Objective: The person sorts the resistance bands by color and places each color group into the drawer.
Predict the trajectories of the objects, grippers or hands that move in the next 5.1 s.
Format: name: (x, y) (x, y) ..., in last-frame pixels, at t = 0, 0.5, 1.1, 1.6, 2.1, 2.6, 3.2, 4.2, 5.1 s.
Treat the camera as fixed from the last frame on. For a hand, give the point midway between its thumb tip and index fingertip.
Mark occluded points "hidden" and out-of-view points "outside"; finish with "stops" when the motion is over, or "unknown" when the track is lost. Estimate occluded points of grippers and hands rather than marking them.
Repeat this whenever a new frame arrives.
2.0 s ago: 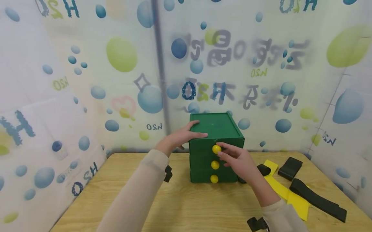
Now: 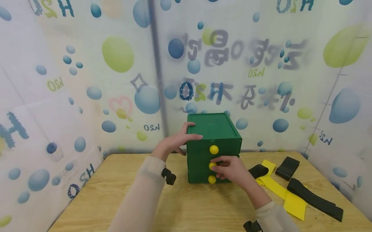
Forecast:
green drawer with yellow knob: (212, 164) (213, 164) (213, 167) (214, 174) (217, 183) (218, 187) stops
right hand: (208, 166) (208, 166) (208, 169) (209, 178) (213, 191) (214, 197) (243, 177) (287, 178) (290, 181)

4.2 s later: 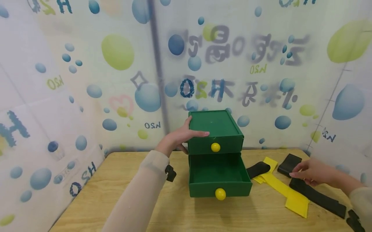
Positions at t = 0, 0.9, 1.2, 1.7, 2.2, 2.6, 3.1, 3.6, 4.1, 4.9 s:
black resistance band: (317, 198) (319, 199) (319, 199) (320, 199) (319, 199) (319, 199) (322, 200) (299, 185) (266, 171) (239, 172)
right hand: (289, 175) (292, 179) (291, 179) (292, 181) (290, 181) (297, 182) (306, 182) (295, 168) (262, 156) (214, 162)

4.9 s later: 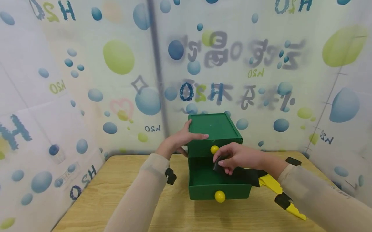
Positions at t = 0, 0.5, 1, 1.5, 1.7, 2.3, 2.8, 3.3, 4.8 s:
black resistance band: (238, 173) (224, 180) (219, 179) (216, 179) stops
black resistance band: (257, 173) (257, 173) (257, 173) (257, 173) (257, 173) (257, 173) (257, 173) (257, 172) (264, 150)
right hand: (214, 164) (207, 174) (206, 173) (222, 158) (234, 149) (258, 148) (262, 160) (261, 164) (270, 139)

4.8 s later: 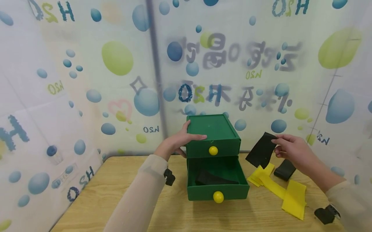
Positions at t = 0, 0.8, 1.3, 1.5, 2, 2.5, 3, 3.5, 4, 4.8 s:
black resistance band: (262, 151) (252, 155) (234, 165) (231, 167) (231, 156) (228, 167) (227, 169) (232, 165) (232, 166) (227, 172)
right hand: (268, 140) (252, 138) (229, 147) (226, 150) (230, 143) (227, 159) (228, 164) (232, 154) (231, 154) (228, 165)

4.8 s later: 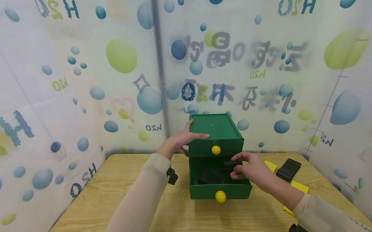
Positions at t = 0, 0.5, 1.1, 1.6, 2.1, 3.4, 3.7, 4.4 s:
black resistance band: (289, 169) (289, 169) (289, 169) (289, 169) (288, 168) (289, 168) (287, 166) (272, 149)
right hand: (231, 165) (233, 161) (268, 137) (279, 166) (281, 179) (282, 177) (289, 164) (279, 135)

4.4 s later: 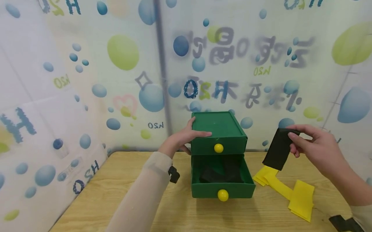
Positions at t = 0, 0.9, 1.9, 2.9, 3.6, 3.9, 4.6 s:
black resistance band: (280, 148) (253, 170) (228, 163) (223, 164) (220, 167) (222, 171) (222, 171)
right hand: (284, 133) (242, 147) (221, 160) (217, 162) (219, 161) (225, 155) (270, 145)

